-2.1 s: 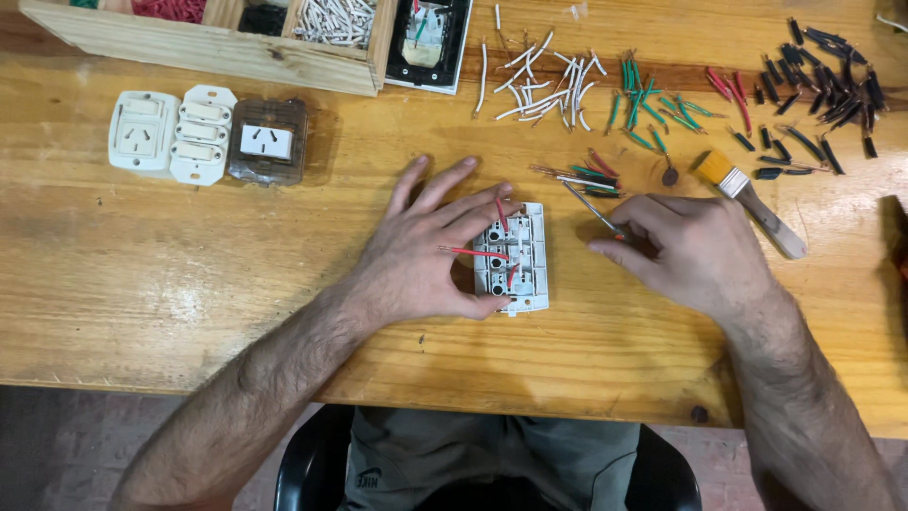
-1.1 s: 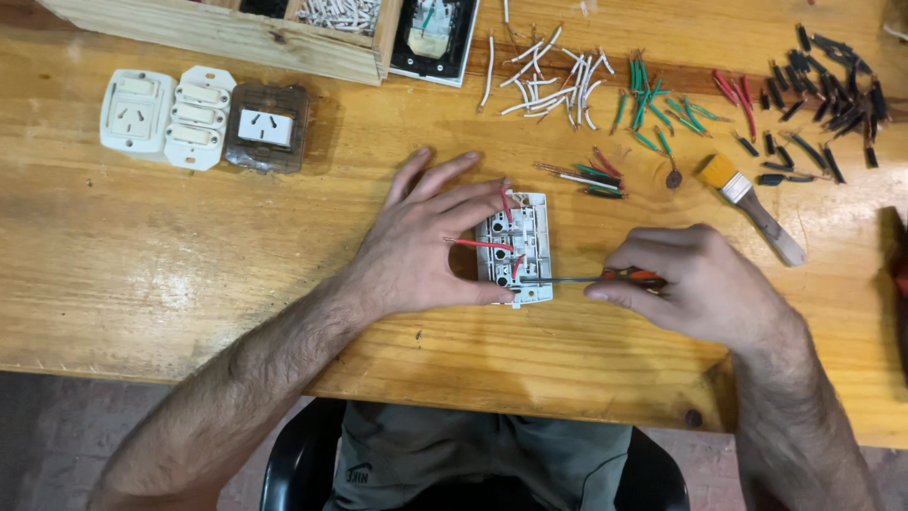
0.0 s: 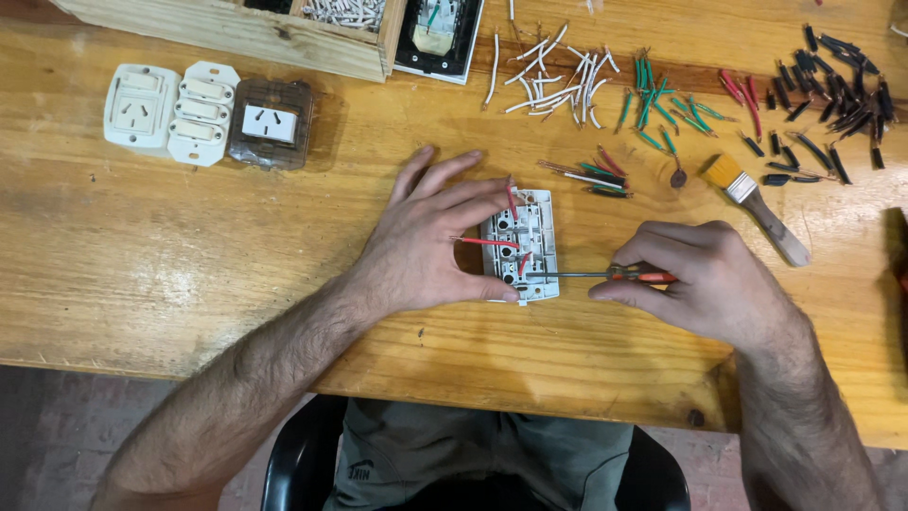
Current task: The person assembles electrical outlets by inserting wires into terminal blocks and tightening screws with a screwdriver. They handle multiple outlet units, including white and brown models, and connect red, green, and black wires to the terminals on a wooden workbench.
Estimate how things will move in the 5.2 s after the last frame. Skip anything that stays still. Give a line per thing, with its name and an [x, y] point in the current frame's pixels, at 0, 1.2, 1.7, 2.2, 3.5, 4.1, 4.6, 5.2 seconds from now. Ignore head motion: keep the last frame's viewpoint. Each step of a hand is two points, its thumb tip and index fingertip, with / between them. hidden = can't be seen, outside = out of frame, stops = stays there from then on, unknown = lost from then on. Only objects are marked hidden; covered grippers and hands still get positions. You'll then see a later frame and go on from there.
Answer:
red-handled screwdriver: [606, 275] [602, 271] [606, 274] [597, 270] [629, 225] [620, 226] [632, 228] [632, 228]
short red wire: [522, 264] [522, 264] [522, 264] [522, 264] [522, 264] [527, 290] [531, 314] [557, 311]
left hand: [512, 303]/[515, 201] [513, 305]/[517, 201] [513, 304]/[517, 199] [514, 301]/[516, 202] [503, 291]/[474, 248] [512, 257]/[505, 257] [539, 322]/[534, 312] [536, 312]/[533, 317]
right hand: [596, 295]/[620, 278] [587, 298]/[617, 277] [589, 297]/[612, 270] [588, 285]/[598, 263] [609, 236]/[631, 214] [597, 230]/[622, 215] [578, 315]/[601, 268] [574, 311]/[569, 305]

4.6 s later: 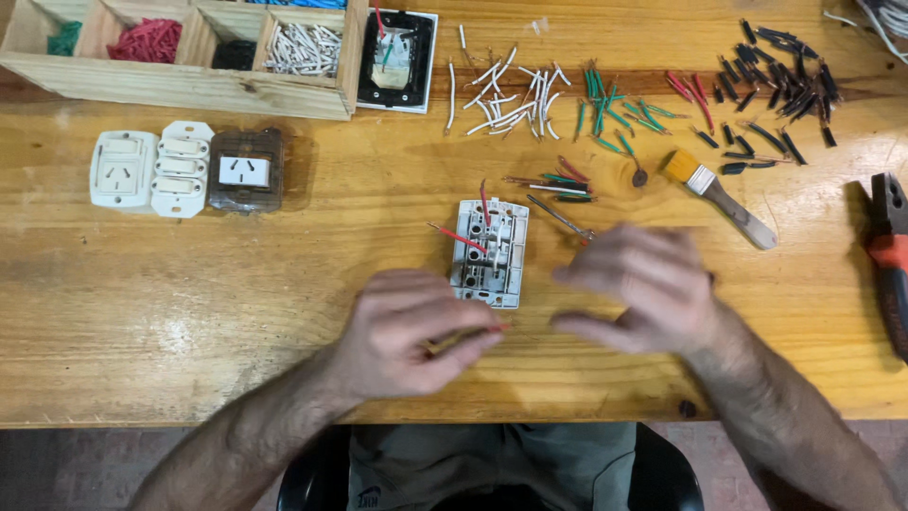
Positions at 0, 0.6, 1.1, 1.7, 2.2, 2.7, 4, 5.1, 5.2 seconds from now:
red-handled screwdriver: [585, 234] [585, 234] [585, 234] [585, 234] [585, 234] [585, 234] [574, 229] [583, 256] [577, 257]
short red wire: [494, 328] [520, 322] [514, 301] [516, 296] [511, 300] [514, 299] hidden hidden hidden
left hand: [505, 335]/[499, 325] [503, 325]/[502, 330] [497, 305]/[496, 308] [498, 299]/[501, 293] [498, 299]/[498, 301] [495, 296]/[497, 296] [464, 253]/[462, 229] [478, 256]/[479, 244] [480, 255]/[480, 244]
right hand: [547, 323]/[562, 276] [537, 321]/[533, 315] [536, 308]/[536, 302] [537, 290]/[540, 291] [537, 297]/[533, 298] [533, 303]/[533, 301] [560, 223]/[562, 220] [592, 265]/[594, 260] [585, 265]/[587, 260]

